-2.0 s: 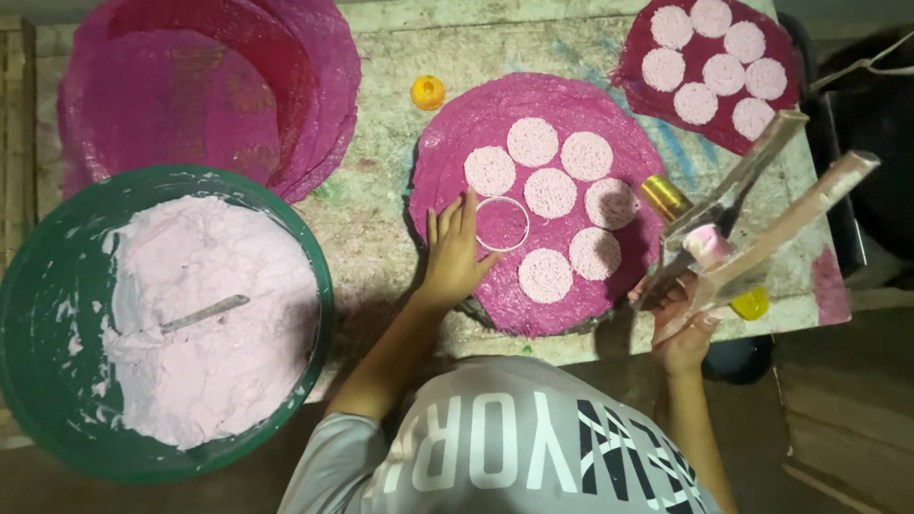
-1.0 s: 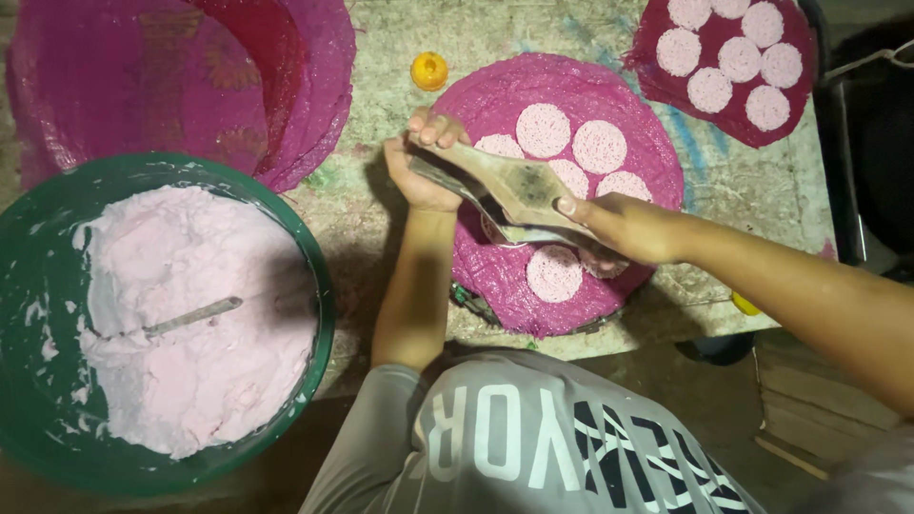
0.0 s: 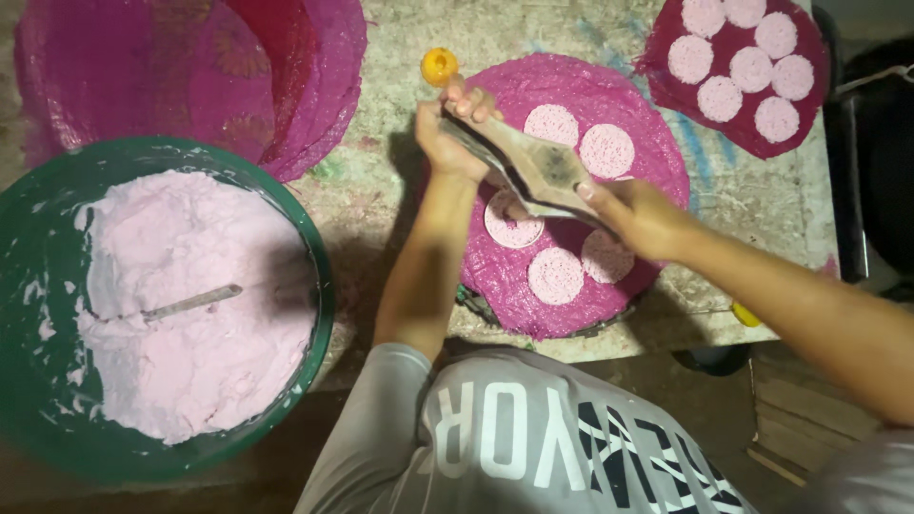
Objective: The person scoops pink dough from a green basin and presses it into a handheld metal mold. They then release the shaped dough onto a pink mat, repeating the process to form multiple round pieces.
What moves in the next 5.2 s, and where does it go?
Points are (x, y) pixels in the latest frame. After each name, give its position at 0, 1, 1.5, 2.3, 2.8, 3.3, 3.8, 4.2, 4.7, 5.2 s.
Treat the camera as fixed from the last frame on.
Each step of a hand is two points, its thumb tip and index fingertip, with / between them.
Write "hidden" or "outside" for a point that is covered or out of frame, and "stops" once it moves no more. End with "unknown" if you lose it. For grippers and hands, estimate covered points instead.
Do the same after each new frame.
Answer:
handheld metal dough press with brass nozzle: (540, 171) (560, 176) (667, 210) (706, 222) (762, 235) (688, 263) (703, 244) stops
white plastic ring mold: (514, 220) (527, 223) (540, 225) (539, 215) (470, 267) (410, 315) (433, 296) stops
pink mat with eight dough rounds: (564, 200) (564, 200) (564, 200) (564, 200) (564, 200) (564, 200) (555, 183) (541, 178) (633, 153) (760, 82)
left hand: (438, 104)/(453, 107) (483, 186)/(482, 172) (543, 253)/(501, 180) (544, 243)/(508, 175) (478, 293)/(438, 228) (426, 297)/(382, 258) (456, 173)/(445, 133) (437, 164)/(451, 133) (549, 114)/(579, 64) (702, 32)/(733, 0)
right hand: (586, 189)/(596, 227) (613, 225)/(588, 220) (697, 270)/(653, 236) (734, 283)/(689, 239) (768, 299)/(751, 248) (675, 297)/(718, 304) (664, 186)/(677, 167) (651, 171)/(661, 168) (767, 123)/(756, 103) (880, 53)/(882, 53)

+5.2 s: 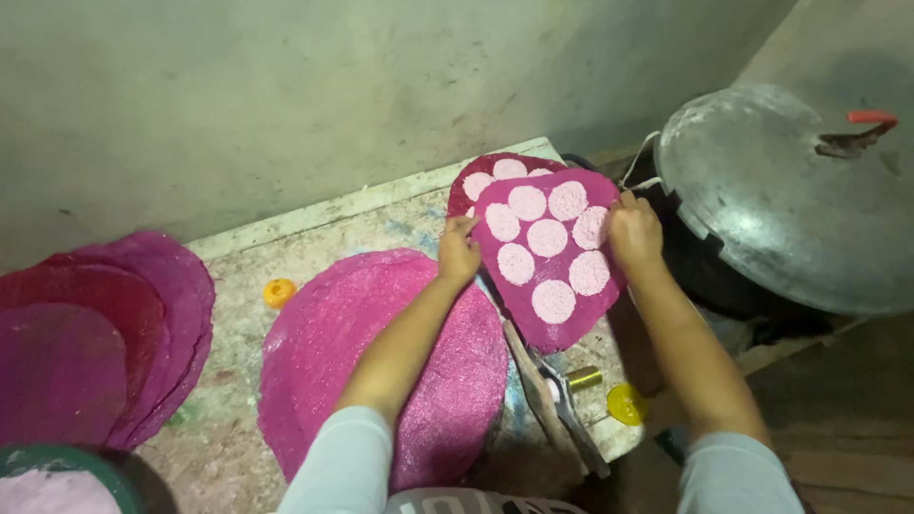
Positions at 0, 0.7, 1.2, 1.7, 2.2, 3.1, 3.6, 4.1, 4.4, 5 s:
handheld metal dough press with brass nozzle: (551, 393) (546, 391) (567, 402) (516, 406) (466, 400) (300, 488) outside outside outside outside
white plastic ring mold: outside outside outside outside (285, 498) (287, 502) (288, 504) (505, 419) (481, 397) (370, 430)
pink mat with eight dough rounds: (547, 253) (512, 296) stops
woven tray stacked with pink mats: (386, 374) (386, 374) (386, 374) (386, 374) (386, 374) (386, 374) (386, 374) (386, 374) (380, 378) (108, 356)
left hand: (471, 240)/(480, 214) (293, 465)/(262, 450) (324, 443)/(282, 431) outside (310, 445)/(311, 444) outside/(301, 478) outside outside (317, 449)/(311, 432) (159, 445)/(144, 432)
right hand: (609, 214)/(613, 213) (541, 448)/(580, 408) (551, 465)/(569, 443) (530, 483)/(518, 494) (475, 486)/(455, 472) (349, 512)/outside (355, 493)/(349, 483) (519, 429)/(521, 422) (497, 404)/(499, 398) (403, 432)/(397, 428)

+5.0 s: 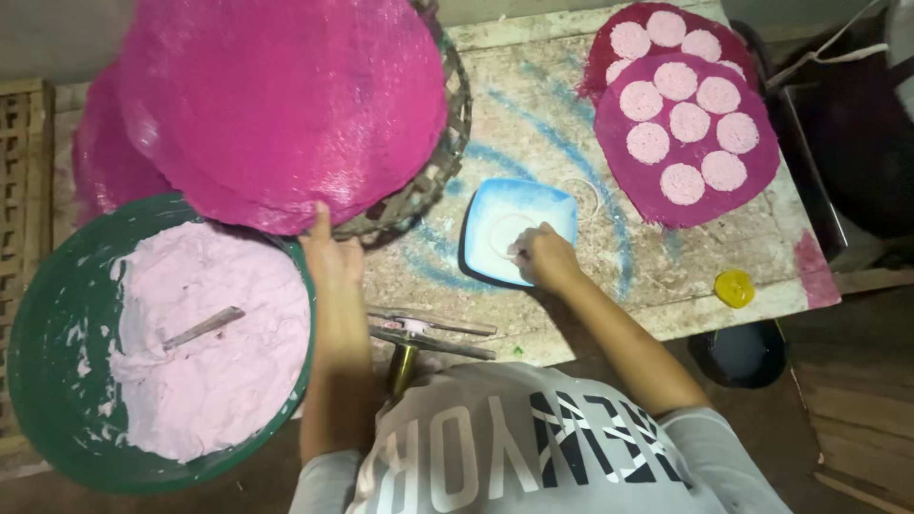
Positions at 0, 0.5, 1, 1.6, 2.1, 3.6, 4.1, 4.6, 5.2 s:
white plastic ring mold: (514, 237) (497, 234) (511, 217) (519, 213) (512, 231) (363, 266) (364, 246) (473, 246) (483, 249)
woven tray stacked with pink mats: (293, 100) (332, 145) (335, 146) (335, 146) (335, 146) (343, 145) (359, 107) (522, 220) (517, 211)
left hand: (320, 205)/(300, 194) (363, 237)/(319, 239) (497, 208)/(505, 219) (506, 215)/(513, 228) (508, 222)/(518, 233) (370, 305)/(382, 287) (377, 286)/(395, 271) (467, 285)/(483, 266) (443, 256)/(410, 223)
right hand: (521, 257)/(517, 252) (514, 255)/(510, 252) (534, 214)/(528, 199) (532, 202)/(521, 192) (524, 208)/(517, 194) (435, 141)/(458, 142) (484, 122)/(482, 103) (627, 248)/(628, 223) (509, 272)/(499, 264)

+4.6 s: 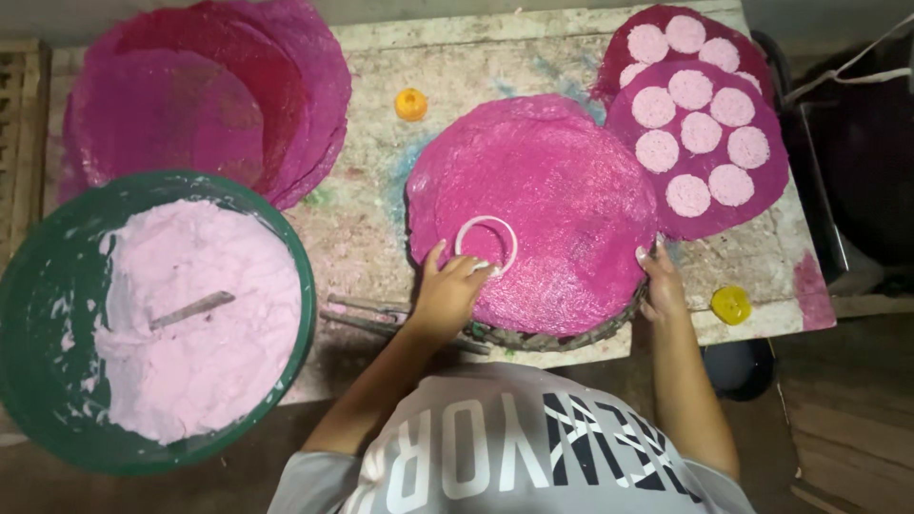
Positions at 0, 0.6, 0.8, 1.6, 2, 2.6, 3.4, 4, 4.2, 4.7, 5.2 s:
handheld metal dough press with brass nozzle: (388, 318) (388, 318) (412, 327) (177, 511) outside hidden hidden hidden hidden outside hidden
white plastic ring mold: (486, 246) (495, 250) (504, 286) stops
woven tray stacked with pink mats: (533, 221) (530, 213) (517, 242) stops
flat metal dough knife: (193, 310) (193, 310) (193, 310) (193, 310) (193, 310) (193, 310) (227, 339) (258, 366) (208, 336) (147, 401) (100, 427)
left hand: (478, 285)/(495, 266) (452, 255)/(419, 221) (397, 261)/(359, 241) (409, 376)/(406, 355) outside/(231, 487) outside/(119, 469) (16, 416)/outside (76, 416)/outside (130, 412)/(62, 376) (116, 402)/(76, 360) (94, 412)/(33, 368)
right hand: (638, 252)/(638, 228) (521, 273)/(511, 265) (497, 311)/(478, 286) (409, 397)/(391, 345) outside/(226, 510) (196, 365)/(180, 343) (222, 352)/(229, 343) (249, 396)/(248, 381) (198, 360)/(184, 346) (172, 429)/(149, 400) (119, 457)/(106, 425)

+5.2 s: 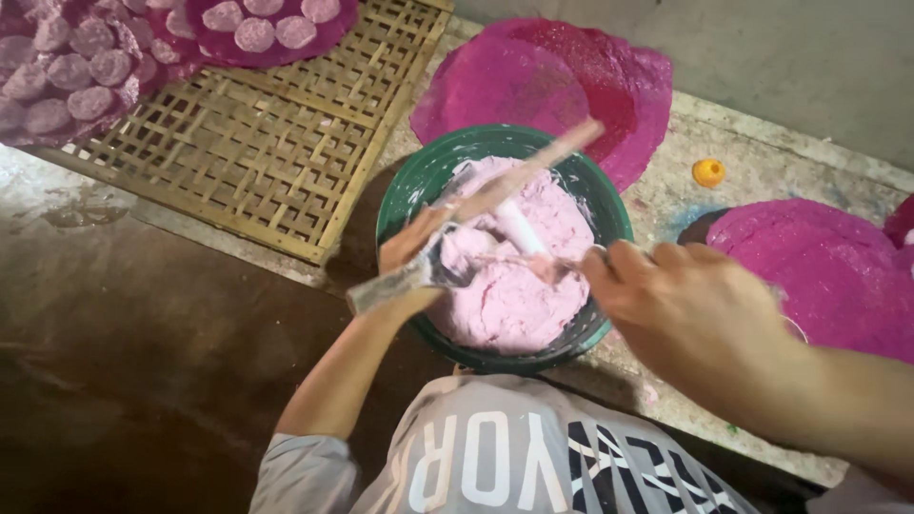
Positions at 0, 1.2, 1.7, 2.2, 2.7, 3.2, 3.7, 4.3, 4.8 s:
handheld metal dough press with brass nozzle: (446, 250) (442, 179) (435, 202) (424, 199) (553, 281) (573, 315) (882, 320) outside (882, 320)
flat metal dough knife: (543, 264) (524, 265) (598, 229) (546, 284) (545, 282) stops
left hand: (484, 258)/(471, 205) (443, 186)/(434, 168) (438, 237)/(436, 215) (441, 233)/(450, 226) (535, 325)/(547, 304) (581, 338)/(587, 313) (793, 317)/(800, 265) (778, 215)/(841, 246) (783, 217)/(815, 201)
right hand: (617, 284)/(603, 259) (539, 287)/(533, 260) (605, 251)/(599, 228) (572, 309)/(554, 275) (688, 233)/(700, 135) (627, 331)/(616, 269) outside/(859, 361) outside/(891, 392) outside/(894, 397)

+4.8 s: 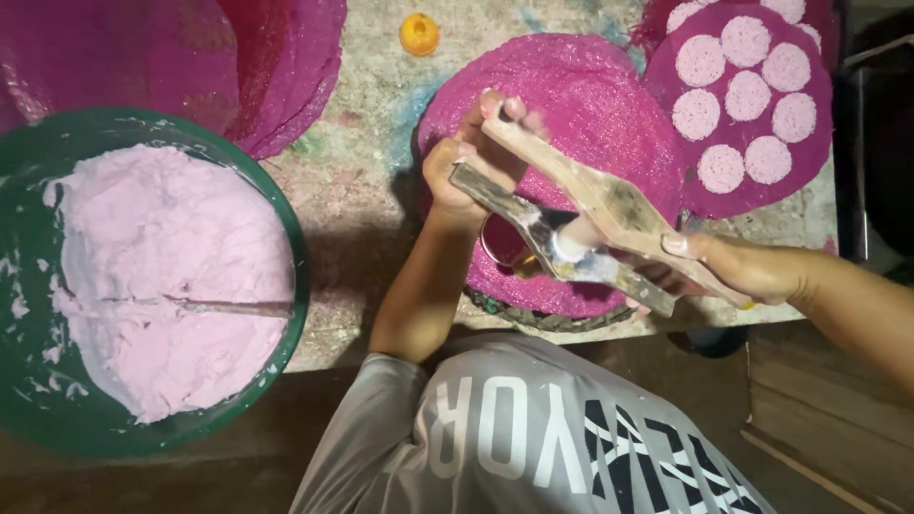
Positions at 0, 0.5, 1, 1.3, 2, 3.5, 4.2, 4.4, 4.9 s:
handheld metal dough press with brass nozzle: (593, 228) (528, 213) (540, 198) (535, 211) (552, 195) (712, 244) stops
white plastic ring mold: (507, 238) (507, 238) (507, 238) (507, 238) (507, 238) (535, 233) stops
left hand: (463, 148)/(488, 118) (398, 131)/(419, 130) (418, 98)/(443, 108) (417, 110)/(438, 118) (446, 94)/(471, 101) (503, 259)/(506, 252) (505, 271)/(529, 265) (505, 271)/(526, 260) (520, 231)/(530, 202)
right hand: (671, 235)/(631, 272) (593, 231)/(586, 275) (597, 222)/(590, 250) (589, 233)/(579, 274) (599, 221)/(587, 251) (722, 295)/(679, 257) (724, 299)/(673, 255) (737, 315)/(673, 258) (742, 316)/(690, 249)

